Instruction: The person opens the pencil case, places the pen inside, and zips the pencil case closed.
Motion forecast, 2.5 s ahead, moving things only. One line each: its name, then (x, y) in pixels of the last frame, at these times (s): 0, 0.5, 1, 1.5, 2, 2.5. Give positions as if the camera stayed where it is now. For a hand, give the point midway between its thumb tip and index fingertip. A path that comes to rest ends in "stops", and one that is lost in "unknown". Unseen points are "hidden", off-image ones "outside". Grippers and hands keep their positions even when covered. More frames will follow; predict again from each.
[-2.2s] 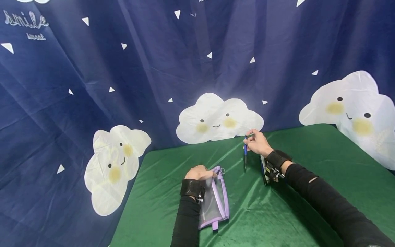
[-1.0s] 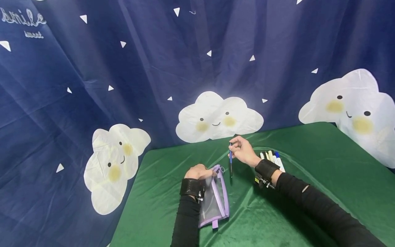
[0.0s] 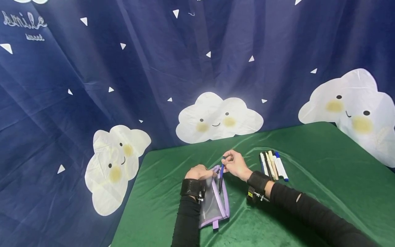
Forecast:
blue and black pen: (222, 175) (219, 177) (218, 181) (216, 182) stops
right hand: (223, 159) (222, 164) (222, 166) (219, 170) (218, 172) (217, 174)

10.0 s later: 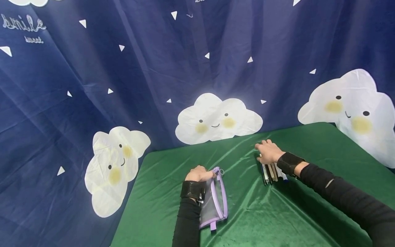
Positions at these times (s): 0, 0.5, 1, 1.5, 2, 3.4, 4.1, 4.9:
white pen: (265, 170) (265, 170) (265, 170) (265, 170) (264, 170) (264, 170) (264, 163) (262, 154)
right hand: (257, 154) (261, 152) (264, 158) (264, 158) (263, 159) (264, 159) (266, 154) (264, 144)

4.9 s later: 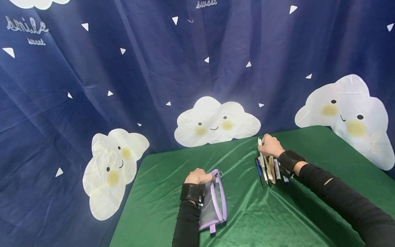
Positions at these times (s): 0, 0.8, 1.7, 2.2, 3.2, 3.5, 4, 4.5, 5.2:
white pen: (261, 155) (256, 148) (246, 146) (240, 147) (232, 152) (231, 155) (227, 163) (222, 172) (217, 180)
right hand: (263, 146) (258, 139) (250, 136) (244, 137) (237, 142) (235, 145) (231, 155) (226, 162) (221, 172)

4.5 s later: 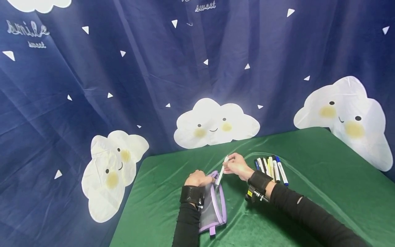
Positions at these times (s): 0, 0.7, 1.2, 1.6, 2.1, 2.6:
white pen: (221, 173) (217, 182) (215, 185) (214, 187) hidden hidden
right hand: (225, 163) (220, 173) (218, 179) (217, 182) (214, 188) (214, 193)

